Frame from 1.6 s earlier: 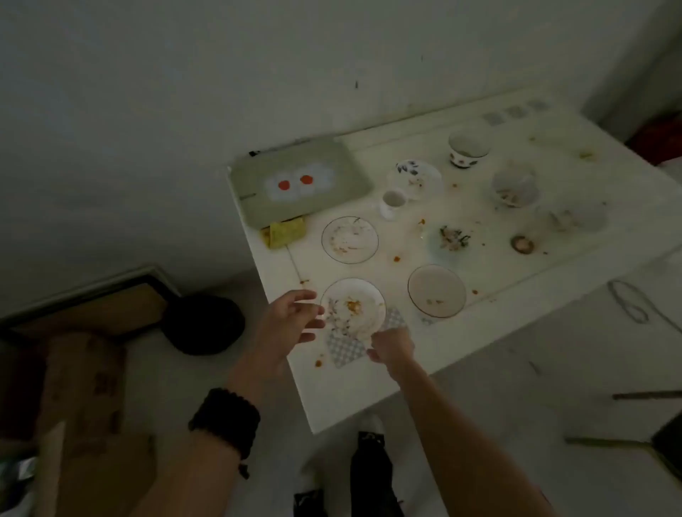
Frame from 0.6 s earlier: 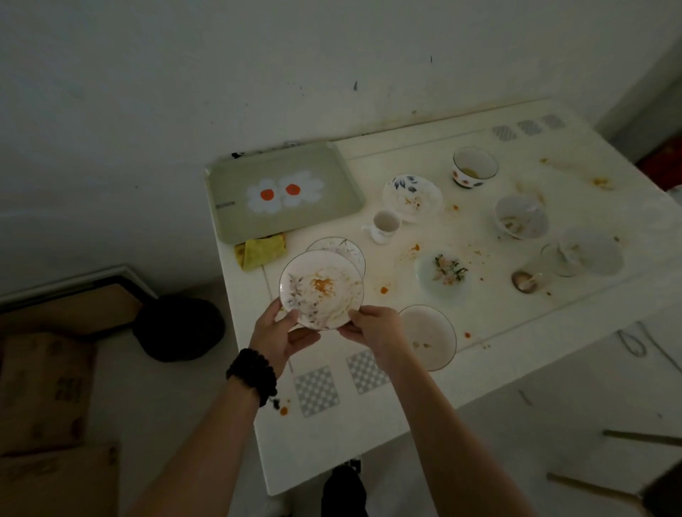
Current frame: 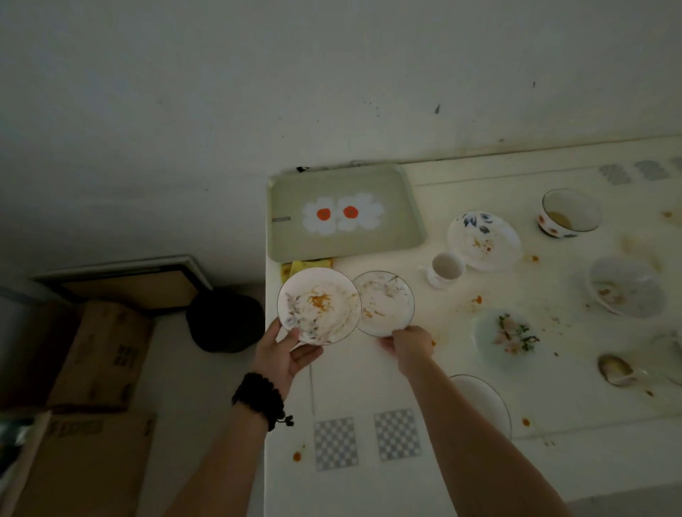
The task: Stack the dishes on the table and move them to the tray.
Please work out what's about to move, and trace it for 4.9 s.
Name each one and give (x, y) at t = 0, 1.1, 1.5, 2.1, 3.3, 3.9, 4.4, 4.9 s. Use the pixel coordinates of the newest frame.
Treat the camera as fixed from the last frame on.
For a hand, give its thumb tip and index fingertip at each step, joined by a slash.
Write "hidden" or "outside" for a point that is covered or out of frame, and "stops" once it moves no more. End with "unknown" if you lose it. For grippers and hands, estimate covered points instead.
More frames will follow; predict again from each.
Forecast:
white plate with gray floral pattern: (319, 305) (409, 291) (426, 259) (456, 235) hidden hidden hidden hidden
small white dark-rimmed plate: (382, 303) (413, 286) (418, 259) (438, 238) (523, 254) (509, 261) (459, 266) (464, 280)
white plate with blue leaves: (484, 241) (484, 241) (484, 241) (492, 240) (550, 260) (534, 275) (483, 280) (490, 295)
pale green plate with pink flowers: (507, 339) (507, 339) (507, 339) (507, 339) (507, 339) (507, 339) (507, 344) (592, 289)
left hand: (299, 328)/(299, 309) (390, 313)/(383, 288) (406, 281)/(401, 259) (440, 258)/(437, 237) (504, 269)/(490, 246) (515, 306)/(496, 266) (466, 311)/(453, 276) (477, 329)/(457, 292)
right hand: (397, 339)/(393, 334) (446, 316)/(445, 318) (513, 286)/(508, 288) (492, 270)/(493, 269) (577, 291)/(580, 285) (566, 311)/(559, 306) (524, 368)/(530, 375) (599, 325)/(600, 317)

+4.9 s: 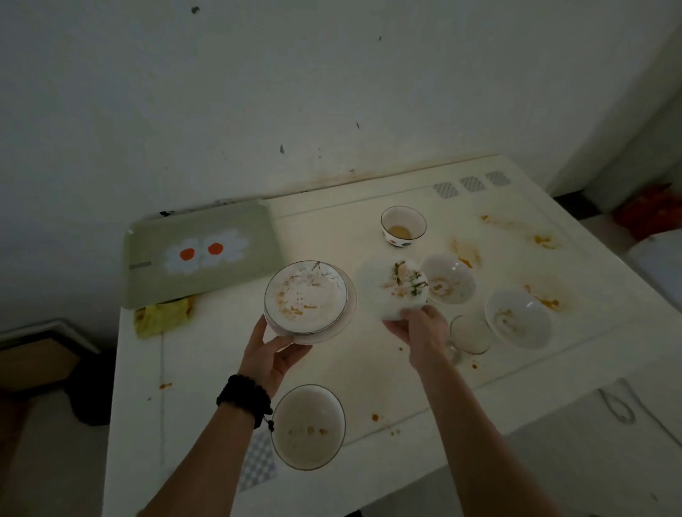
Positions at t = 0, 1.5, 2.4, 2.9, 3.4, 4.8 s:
white plate with blue leaves: (314, 306) (386, 293) (356, 275) (262, 243) (239, 244) (249, 256)
pale green plate with pink flowers: (392, 287) (381, 278) (339, 272) (254, 237) (235, 238) (247, 249)
left hand: (296, 339)/(283, 309) (372, 319)/(352, 286) (347, 309)/(322, 287) (238, 255)/(233, 245) (217, 252)/(210, 247) (388, 226)/(371, 223)
right hand: (401, 316)/(402, 309) (416, 298)/(424, 286) (374, 243)/(366, 257) (286, 232)/(290, 229) (260, 237)/(265, 233) (403, 225)/(401, 226)

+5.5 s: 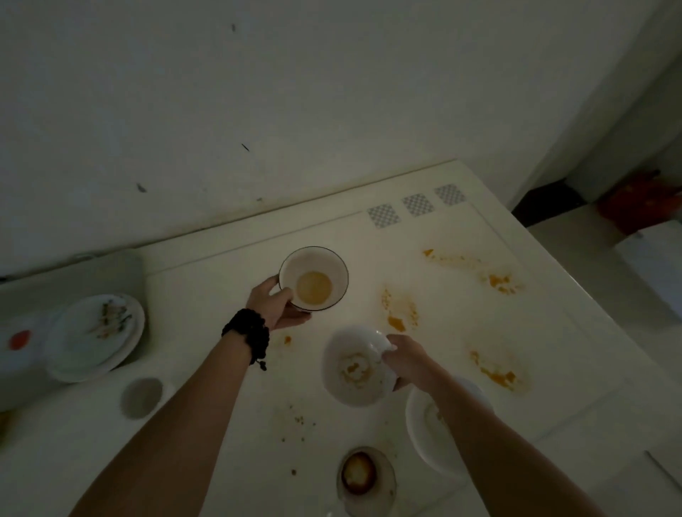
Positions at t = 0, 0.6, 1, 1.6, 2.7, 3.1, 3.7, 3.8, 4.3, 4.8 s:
small patterned dark-rimmed bowl: (313, 278) (344, 314) (367, 317) (419, 346) (428, 357) (365, 343) (175, 385) (137, 408) outside outside
plain white bowl: (360, 366) (354, 331) (381, 336) (437, 377) (450, 404) (380, 386) (169, 436) (118, 472) outside outside
plain white bowl: (448, 426) (448, 426) (448, 426) (448, 426) (447, 402) (380, 388) (183, 437) (139, 467) outside outside
left hand: (292, 299)/(293, 282) (312, 328)/(321, 310) (346, 327)/(338, 309) (407, 390)/(408, 352) (418, 420)/(412, 371) (341, 404)/(329, 375) (101, 486)/(102, 432) outside/(56, 470) outside outside
right hand: (379, 350)/(377, 349) (384, 343)/(368, 329) (413, 348)/(396, 340) (475, 387)/(455, 378) (476, 436)/(489, 407) (414, 417)/(424, 387) (221, 466)/(224, 420) (183, 497)/(185, 449) outside outside

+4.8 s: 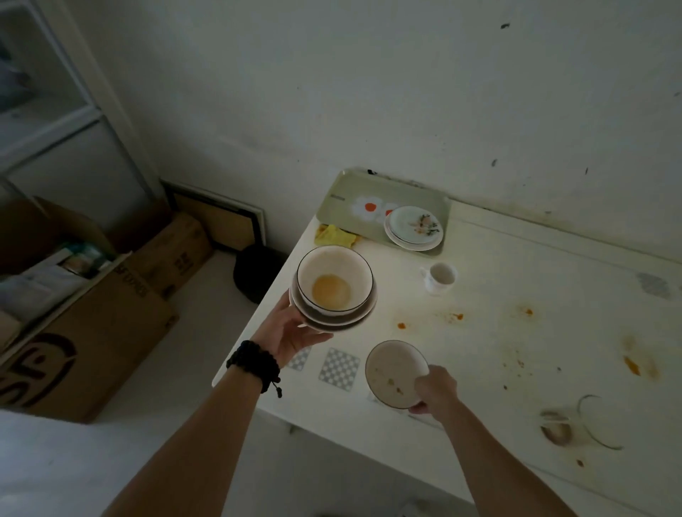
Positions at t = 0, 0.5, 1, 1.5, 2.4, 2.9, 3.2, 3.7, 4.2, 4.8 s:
small patterned dark-rimmed bowl: (335, 280) (345, 282) (348, 282) (350, 279) (352, 214) (354, 217) (355, 222) (357, 214) (359, 207) (359, 207)
plain white bowl: (334, 294) (343, 295) (348, 295) (349, 290) (350, 222) (352, 224) (353, 228) (354, 221) (357, 214) (357, 214)
plain white bowl: (334, 302) (342, 303) (347, 304) (348, 298) (349, 226) (351, 227) (352, 230) (353, 224) (356, 219) (356, 219)
large bowl with orange pattern: (397, 374) (403, 228) (352, 250) (355, 249) (356, 193) (362, 198) (363, 202) (364, 196) (359, 193) (359, 193)
left hand: (313, 320)/(317, 288) (324, 322)/(326, 290) (333, 301)/(333, 269) (334, 294)/(335, 266) (322, 174)/(347, 195) (348, 175)/(352, 204) (353, 187)/(355, 209) (347, 179)/(352, 188) (431, 241)/(419, 226) (444, 294)/(436, 268)
right hand: (421, 387)/(420, 380) (432, 251)/(426, 251) (388, 254)/(383, 254) (384, 247)/(393, 253) (369, 198)/(373, 196) (366, 203)/(375, 205) (365, 199)/(384, 205) (369, 194)/(384, 207) (441, 255)/(436, 246) (474, 325)/(472, 308)

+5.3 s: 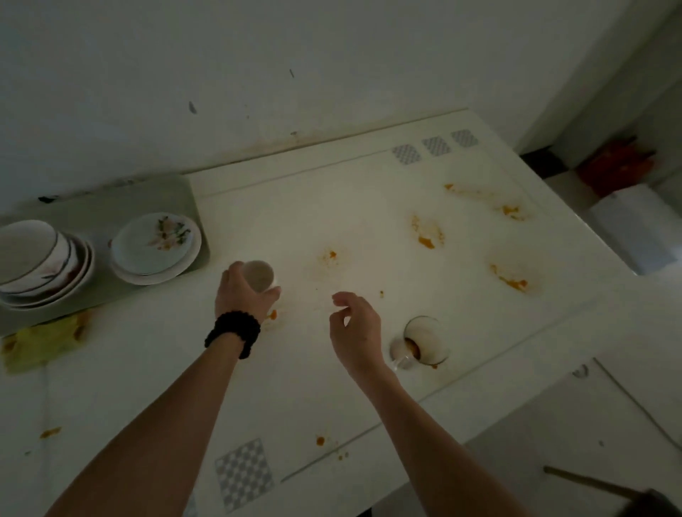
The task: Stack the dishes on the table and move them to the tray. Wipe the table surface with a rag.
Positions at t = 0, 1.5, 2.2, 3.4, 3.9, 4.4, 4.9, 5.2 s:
small white mug: (257, 278) (69, 154) (124, 192) stops
clear drinking glass: (420, 343) (119, 141) (148, 174) stops
yellow rag: (46, 341) (46, 341) (46, 341) (46, 341) (46, 341) (46, 341) (49, 340) (28, 359)
left hand: (283, 289)/(247, 268) (94, 172)/(55, 145) (135, 201)/(117, 184) outside outside outside outside outside
right hand: (343, 315)/(333, 298) (100, 158)/(116, 112) (136, 178)/(136, 144) (121, 225)/(127, 203) outside outside outside/(15, 348) outside

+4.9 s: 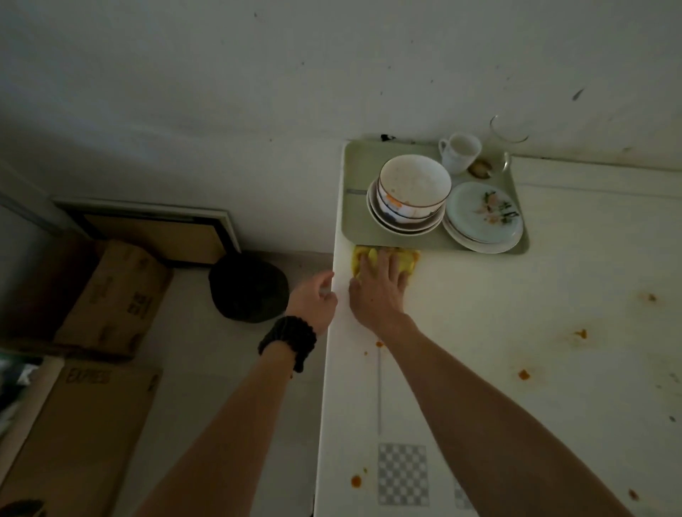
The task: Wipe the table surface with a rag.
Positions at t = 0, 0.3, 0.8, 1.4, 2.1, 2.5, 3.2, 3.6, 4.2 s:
yellow rag: (385, 262) (368, 271) (363, 311) (381, 400) (396, 477) outside outside (442, 469) (413, 302)
left hand: (332, 292)/(331, 273) (334, 319)/(339, 302) (340, 354)/(331, 318) (326, 395)/(339, 356) (321, 457)/(331, 417) (317, 493)/(328, 451) (365, 511)/(371, 464) (392, 455)/(394, 415) (384, 375)/(376, 340)
right hand: (354, 280)/(364, 258) (345, 287)/(346, 265) (344, 333)/(339, 309) (356, 430)/(355, 394) (357, 505)/(367, 468) outside outside (416, 496)/(415, 465) (395, 319)/(390, 299)

